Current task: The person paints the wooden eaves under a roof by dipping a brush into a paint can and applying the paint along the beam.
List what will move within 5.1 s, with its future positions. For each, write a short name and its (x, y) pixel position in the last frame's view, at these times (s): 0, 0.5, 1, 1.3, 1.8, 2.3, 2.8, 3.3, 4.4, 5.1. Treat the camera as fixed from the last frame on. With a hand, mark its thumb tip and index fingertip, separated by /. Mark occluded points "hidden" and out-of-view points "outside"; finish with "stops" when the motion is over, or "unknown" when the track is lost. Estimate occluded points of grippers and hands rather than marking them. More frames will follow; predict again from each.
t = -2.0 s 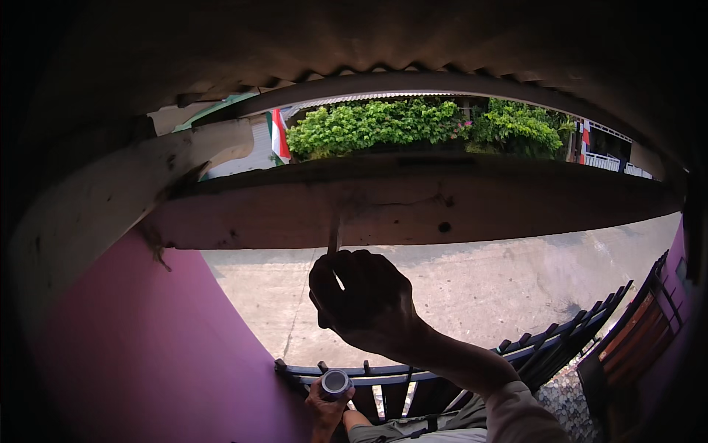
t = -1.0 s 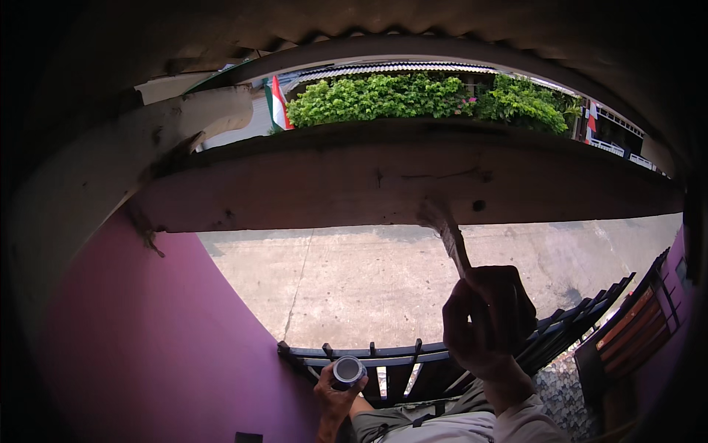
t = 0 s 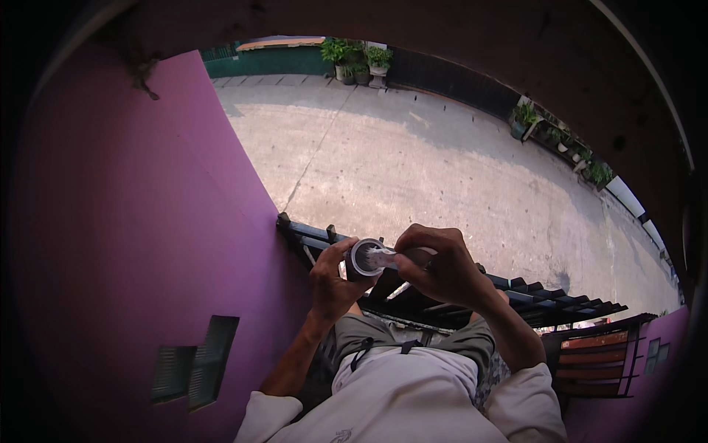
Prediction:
small open paint can: (366, 259) (373, 261) (385, 245) (398, 239) (408, 220) (392, 245) (368, 250) (328, 237) hidden hidden
wooden-handled paintbrush: (398, 260) (407, 250) (441, 235) (454, 238) (468, 239) (455, 262) (462, 126) (548, 50) outside outside
left hand: (376, 275)/(357, 242) (383, 275)/(364, 243) (400, 260)/(381, 233) (413, 257)/(395, 229) (421, 243)/(408, 208) (405, 277)/(399, 225) (375, 279)/(369, 230) (339, 263)/(331, 225) (309, 267)/(309, 236) (327, 268)/(320, 233)
right hand: (400, 260)/(400, 252) (412, 248)/(415, 244) (455, 230)/(453, 232) (470, 234)/(466, 237) (487, 251)/(483, 246) (482, 292)/(478, 283) (473, 214)/(497, 180) (533, 111)/(572, 72) (294, 50)/outside (269, 50)/(265, 12)

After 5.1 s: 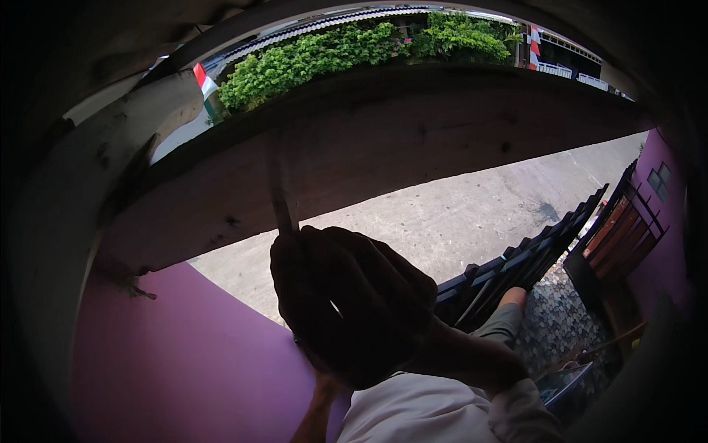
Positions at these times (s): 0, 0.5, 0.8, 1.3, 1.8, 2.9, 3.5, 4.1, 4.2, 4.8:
small open paint can: hidden (344, 336) (362, 329) (369, 319) (366, 324) (396, 299) (411, 305) (414, 303) (414, 303) (418, 294)
wooden-handled paintbrush: (285, 213) (339, 193) (579, 149) (286, 254) (554, 178) (439, 261) (438, 273) (427, 283) (428, 284) (443, 266)
left hand: (365, 351)/(344, 331) (363, 345)/(343, 329) (383, 341)/(361, 321) (378, 342)/(354, 319) (388, 335)/(365, 316) (417, 302)/(387, 293) (428, 305)/(400, 299) (424, 309)/(400, 298) (424, 309)/(401, 298) (432, 298)/(408, 290)
right hand: (289, 276)/(284, 266) (351, 233)/(354, 206) (577, 167)/(584, 152) (320, 264)/(305, 253) (549, 205)/(556, 191) (454, 253)/(448, 252) (441, 265)/(442, 270) (424, 283)/(425, 279) (425, 282)/(426, 279) (445, 256)/(448, 263)

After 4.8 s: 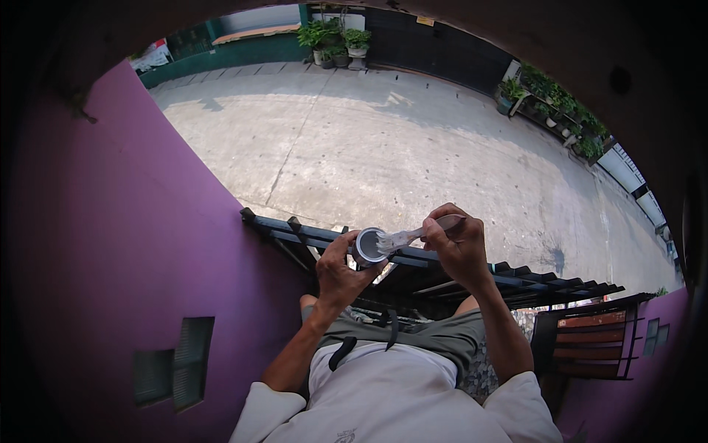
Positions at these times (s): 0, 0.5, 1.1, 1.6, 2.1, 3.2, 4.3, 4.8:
small open paint can: (371, 246) (382, 243) (393, 241) (396, 247) (383, 251) (358, 259) (358, 259) (363, 264)
wooden-handled paintbrush: (415, 234) (429, 231) (450, 234) (511, 261) (677, 224) hidden hidden hidden
left hand: (384, 261)/(363, 233) (397, 259)/(377, 231) (408, 257)/(387, 231) (412, 265)/(395, 238) (402, 269)/(385, 244) (379, 275)/(362, 252) (375, 276)/(357, 251) (388, 283)/(370, 257)
right hand: (426, 223)/(425, 234) (443, 218)/(439, 226) (468, 223)/(464, 229) (540, 269)/(532, 266) (673, 284)/(686, 267) unknown

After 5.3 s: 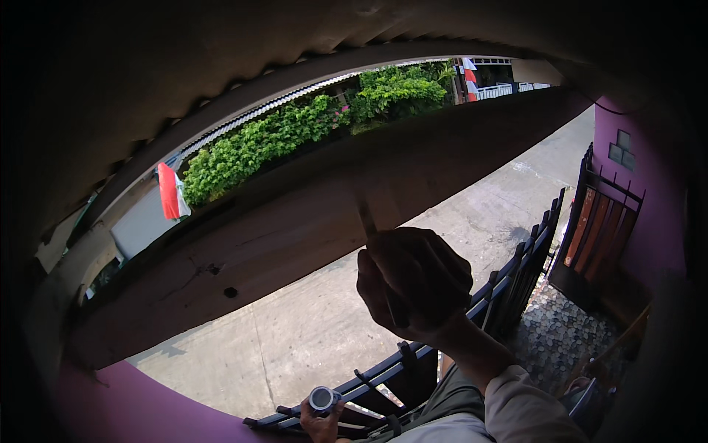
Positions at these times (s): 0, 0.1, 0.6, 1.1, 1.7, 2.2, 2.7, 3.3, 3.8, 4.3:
small open paint can: (322, 400) (328, 398) (332, 397) (331, 403) (314, 416) (306, 422) (294, 429) (290, 425) (291, 424) (305, 416)
wooden-handled paintbrush: (370, 227) (313, 256) (495, 168) (251, 286) (140, 331) (138, 332) (84, 350) (95, 344) (107, 346) (385, 227)
left hand: (344, 402)/(323, 396) (348, 401)/(327, 395) (353, 400)/(333, 392) (347, 406)/(326, 400) (330, 418)/(309, 413) (321, 422)/(300, 417) (311, 429)/(287, 424) (303, 427)/(284, 422) (307, 425)/(286, 420) (322, 420)/(303, 411)
right hand: (371, 265)/(374, 243) (326, 305)/(324, 283) (493, 179)/(497, 164) (252, 335)/(246, 324) (157, 357)/(148, 353) (152, 358)/(138, 353) (99, 376)/(94, 371) (114, 363)/(100, 357) (125, 364)/(110, 356) (400, 246)/(397, 238)

